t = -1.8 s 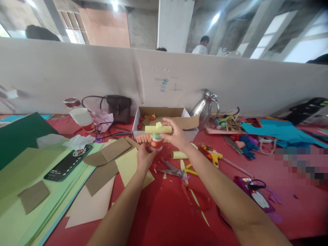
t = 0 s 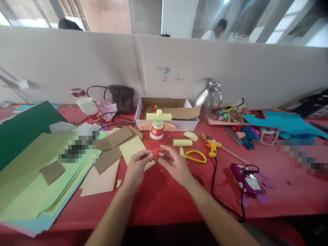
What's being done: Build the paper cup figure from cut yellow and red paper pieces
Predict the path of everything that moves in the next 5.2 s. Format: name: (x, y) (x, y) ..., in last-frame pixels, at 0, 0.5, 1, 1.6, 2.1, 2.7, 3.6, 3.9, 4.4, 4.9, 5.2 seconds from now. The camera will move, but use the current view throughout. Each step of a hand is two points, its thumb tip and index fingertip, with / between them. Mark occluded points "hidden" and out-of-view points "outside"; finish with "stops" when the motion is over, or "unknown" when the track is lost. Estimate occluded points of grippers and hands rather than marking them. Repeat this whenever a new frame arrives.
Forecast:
red bottle cap with a short stick: (156, 154) (164, 157) (169, 155) (164, 162) (150, 157) (146, 158) stops
scissors with red and yellow handles: (183, 158) (183, 158) (183, 158) (183, 158) (183, 161) (186, 167) (175, 180) (178, 181) (176, 180) (175, 179) (178, 179)
left hand: (154, 156)/(154, 155) (156, 157)/(156, 159) (114, 159)/(112, 163) (167, 167)/(165, 154) (149, 159)/(149, 153) (150, 162)/(143, 154) (148, 162)/(140, 156) (147, 162)/(142, 155) (147, 163)/(141, 157) stops
right hand: (160, 160)/(160, 148) (162, 161)/(163, 151) (172, 157)/(166, 150) (168, 159)/(161, 158) (192, 172)/(186, 157) (189, 179)/(187, 162) (177, 194)/(176, 174) (181, 194)/(178, 175) (176, 192)/(176, 173) stops

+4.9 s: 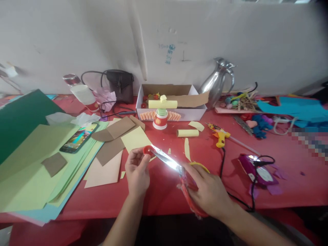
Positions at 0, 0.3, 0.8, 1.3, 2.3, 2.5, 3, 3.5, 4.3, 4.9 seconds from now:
red bottle cap with a short stick: (148, 150) (149, 151) (153, 151) (155, 153) (155, 153) (155, 152) (157, 146) (153, 146) stops
scissors with red and yellow handles: (182, 171) (185, 171) (187, 171) (190, 170) (191, 170) (191, 169) (188, 168) (184, 171) (187, 171) (188, 169)
left hand: (148, 153)/(144, 150) (150, 154)/(144, 151) (153, 154)/(148, 150) (155, 155)/(151, 153) (156, 155)/(152, 152) (156, 154)/(152, 152) (158, 149)/(155, 146) (156, 150)/(158, 153) (154, 149)/(157, 151) (154, 149)/(155, 153)
right hand: (182, 183)/(182, 164) (182, 183)/(184, 163) (186, 181)/(187, 161) (188, 178)/(188, 162) (187, 176)/(188, 162) (188, 174)/(189, 161) (185, 175)/(187, 167) (177, 180)/(183, 171) (181, 178)/(185, 172) (185, 177)/(186, 171)

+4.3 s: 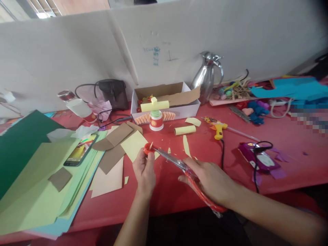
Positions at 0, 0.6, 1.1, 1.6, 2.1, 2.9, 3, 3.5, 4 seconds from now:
red bottle cap with a short stick: (149, 148) (149, 151) (147, 148) (150, 151) (147, 152) (153, 154) (151, 154) (154, 156) (155, 151)
scissors with red and yellow handles: (186, 169) (186, 167) (183, 166) (185, 166) (190, 159) (192, 168) (192, 169) (193, 168) (191, 166)
left hand: (151, 152)/(154, 153) (151, 152)/(153, 156) (148, 150)/(151, 158) (150, 153)/(156, 155) (145, 152)/(151, 160) (150, 155)/(155, 160) (148, 154)/(152, 163) (147, 152)/(151, 167) (153, 153)/(160, 152)
right hand: (181, 177)/(185, 170) (184, 174)/(186, 169) (179, 177)/(186, 176) (179, 173)/(184, 163) (186, 170)/(192, 161) (190, 172)/(191, 168) (190, 173)/(192, 171) (190, 174)/(193, 170) (189, 175)/(193, 166)

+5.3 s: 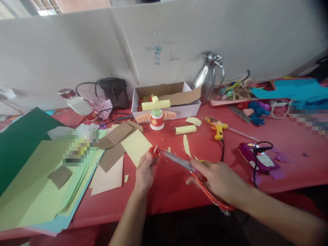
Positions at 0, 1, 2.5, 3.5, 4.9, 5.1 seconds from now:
red bottle cap with a short stick: (154, 152) (157, 155) (160, 156) (158, 154) (159, 155) (161, 156)
scissors with red and yellow handles: (192, 168) (195, 169) (191, 166) (189, 165) (184, 162) (183, 161)
left hand: (150, 150)/(158, 156) (152, 148)/(153, 165) (156, 156)/(160, 157) (153, 152)/(161, 164) (161, 154)/(160, 163) (164, 156)/(163, 166)
right hand: (191, 177)/(192, 171) (192, 179)/(193, 167) (189, 175)/(192, 168) (186, 171)/(190, 167) (181, 176)/(183, 158) (177, 177)/(180, 158)

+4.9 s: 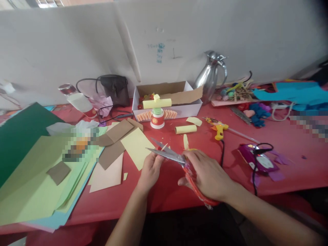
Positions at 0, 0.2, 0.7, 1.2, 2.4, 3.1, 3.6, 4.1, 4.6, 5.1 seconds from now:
red bottle cap with a short stick: (159, 154) (161, 155) hidden hidden hidden (160, 154) (155, 147) (164, 150) (166, 161) (168, 153)
scissors with red and yellow handles: (184, 162) (183, 160) (180, 161) (181, 161) (177, 160) (176, 160) (184, 157) (186, 155) (190, 155) (190, 155)
left hand: (161, 153)/(161, 162) (165, 155)/(163, 165) (160, 153)/(162, 163) (162, 154)/(160, 163) (160, 154)/(158, 164) (158, 152)/(156, 163) (154, 149)/(158, 157) (164, 152)/(164, 161) (165, 162)/(167, 164) (164, 154)/(166, 148)
right hand: (181, 176)/(183, 158) (177, 176)/(180, 158) (176, 169)/(179, 161) (176, 175)/(180, 163) (173, 169)/(177, 161) (181, 170)/(177, 164) (182, 164)/(187, 159) (191, 156)/(180, 146) (162, 165)/(161, 155) (166, 157)/(165, 147)

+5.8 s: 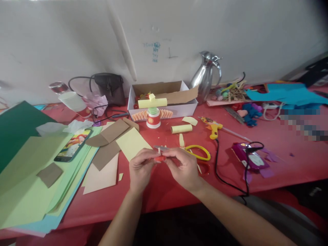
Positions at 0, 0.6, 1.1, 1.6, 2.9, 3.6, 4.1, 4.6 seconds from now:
red bottle cap with a short stick: (159, 159) (162, 155) (152, 149) (139, 145) (147, 150) (151, 150) (153, 150) (153, 149)
scissors with red and yellow handles: (184, 155) (184, 155) (182, 154) (186, 156) (170, 159) (172, 160) (173, 157) (172, 157)
left hand: (160, 160)/(159, 155) (161, 159)/(161, 149) (153, 152)/(151, 144) (140, 149)/(137, 142) (152, 155)/(150, 150) (152, 154)/(150, 150) (158, 157)/(153, 149) (155, 155)/(153, 149)
right hand: (166, 157)/(163, 156) (164, 154)/(164, 154) (190, 161)/(184, 150) (192, 168)/(188, 148) (177, 169)/(169, 156) (177, 168)/(172, 160) stops

